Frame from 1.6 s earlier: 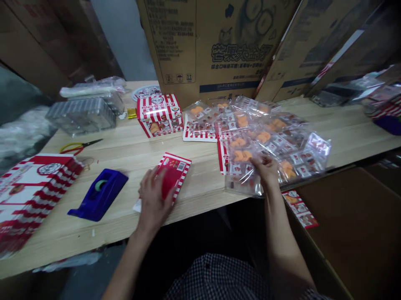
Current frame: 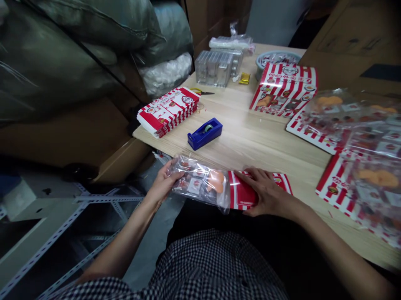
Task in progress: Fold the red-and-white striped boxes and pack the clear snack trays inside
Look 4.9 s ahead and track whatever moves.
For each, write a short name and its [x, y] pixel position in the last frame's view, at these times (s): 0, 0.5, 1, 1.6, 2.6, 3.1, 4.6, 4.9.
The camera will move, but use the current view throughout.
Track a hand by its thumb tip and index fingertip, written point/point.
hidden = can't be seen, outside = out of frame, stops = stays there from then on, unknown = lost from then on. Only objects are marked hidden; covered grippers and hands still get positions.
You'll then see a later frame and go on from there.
red-and-white striped box: [258, 191] [259, 194] [259, 193] [257, 194] [271, 164] [281, 161] [303, 167] [307, 169]
clear plastic snack tray: [199, 182] [201, 180] [203, 181] [208, 184] [290, 149] [303, 147] [339, 164] hidden
left hand: [187, 172]/[183, 159] [191, 172]/[183, 158] [190, 171]/[183, 156] [198, 177]/[191, 164] [271, 169]/[272, 158] [271, 143]/[281, 143] [292, 158]/[302, 142] [280, 158]/[299, 157]
right hand: [244, 209]/[235, 173] [240, 210]/[237, 175] [239, 212]/[235, 175] [235, 211]/[236, 175] [278, 179]/[324, 153] [331, 169]/[307, 152] [341, 175]/[327, 153] [345, 169]/[336, 164]

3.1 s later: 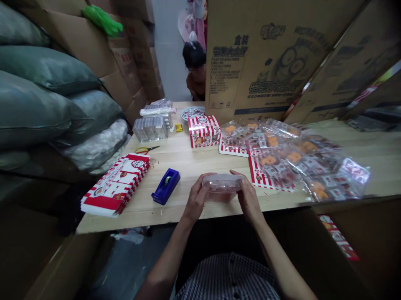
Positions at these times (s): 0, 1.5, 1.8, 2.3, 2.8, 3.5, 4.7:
red-and-white striped box: [222, 187] [232, 185] [234, 185] [239, 226] [241, 237] [242, 235] [236, 238]
clear plastic snack tray: [222, 182] [232, 183] hidden hidden hidden hidden hidden
left hand: [211, 182]/[216, 177] [224, 183]/[225, 171] [220, 187]/[227, 181] [225, 196]/[226, 191] [222, 205]/[226, 202] [231, 201]/[231, 201] [218, 211]/[223, 207]
right hand: [241, 180]/[231, 173] [246, 180]/[238, 170] [246, 176]/[242, 176] [244, 190]/[239, 187] [244, 204]/[236, 201] [240, 199]/[235, 199] [236, 209]/[226, 205]

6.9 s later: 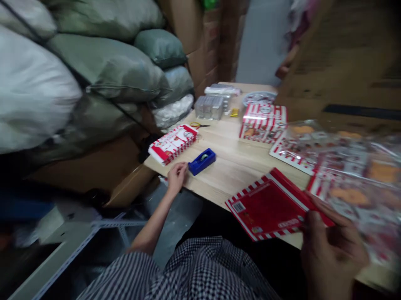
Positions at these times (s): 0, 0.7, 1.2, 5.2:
red-and-white striped box: [276, 206] [265, 190] [272, 195] hidden
left hand: [189, 166]/[188, 168] [269, 192]/[250, 169] [262, 194]/[263, 183] [178, 143]/[178, 136]
right hand: [311, 214]/[316, 206] [272, 210]/[273, 198] [287, 212]/[291, 197] unknown

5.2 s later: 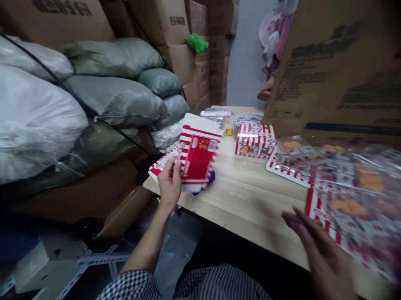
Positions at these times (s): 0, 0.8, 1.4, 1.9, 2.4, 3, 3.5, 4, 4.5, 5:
red-and-white striped box: [198, 153] [279, 227] [263, 243] [258, 248] [258, 257] [255, 261] [255, 262] [256, 265] stops
left hand: [180, 165]/[180, 157] [271, 225]/[269, 219] [252, 212]/[249, 197] [246, 215]/[246, 204] [247, 214]/[248, 209] [242, 211]/[241, 214] [244, 214]/[249, 207] [248, 218]/[253, 214] [247, 218]/[253, 221] [253, 217]/[254, 217]

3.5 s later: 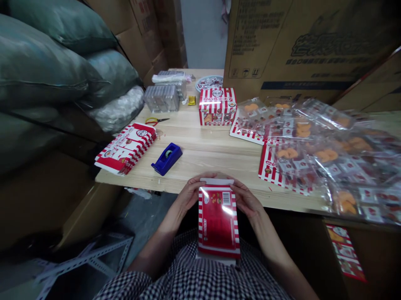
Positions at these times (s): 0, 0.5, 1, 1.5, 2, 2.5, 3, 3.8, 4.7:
red-and-white striped box: [219, 220] [220, 222] [222, 222] [222, 223] [222, 227] [221, 228] [224, 214] [221, 225] [219, 226]
left hand: [208, 184]/[213, 176] [212, 186]/[217, 181] [211, 186]/[217, 187] [216, 184]/[218, 184] [213, 192]/[216, 191] [209, 199]/[217, 193] [210, 190]/[214, 182] [209, 194]/[212, 196] [228, 206]/[233, 211]
right hand: [230, 186]/[227, 179] [230, 186]/[225, 178] [233, 187]/[227, 186] [231, 185]/[227, 181] [231, 191]/[225, 188] [232, 197]/[223, 190] [239, 194]/[234, 189] [232, 200]/[225, 195] [234, 217]/[227, 208]

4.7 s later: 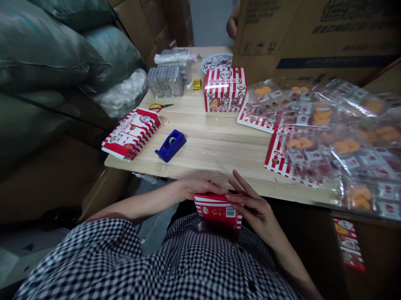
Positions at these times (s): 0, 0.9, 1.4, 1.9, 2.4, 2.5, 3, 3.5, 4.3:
red-and-white striped box: [219, 213] [221, 210] [225, 213] [225, 211] [224, 198] [225, 192] [218, 198] [212, 193] [226, 169]
left hand: [229, 194]/[234, 200] [214, 195]/[222, 181] [216, 198]/[227, 189] [216, 183]/[222, 181] [161, 146]/[159, 145] [160, 146]/[158, 150] [158, 149]/[159, 151] [157, 159]/[158, 162] [212, 166]/[212, 171]
right hand: [235, 206]/[228, 196] [235, 192]/[230, 185] [237, 192]/[232, 187] [235, 185]/[228, 182] [238, 173]/[236, 168] [241, 168]/[240, 162] [234, 173]/[234, 169] [230, 170]/[231, 165] [235, 176]/[231, 173]

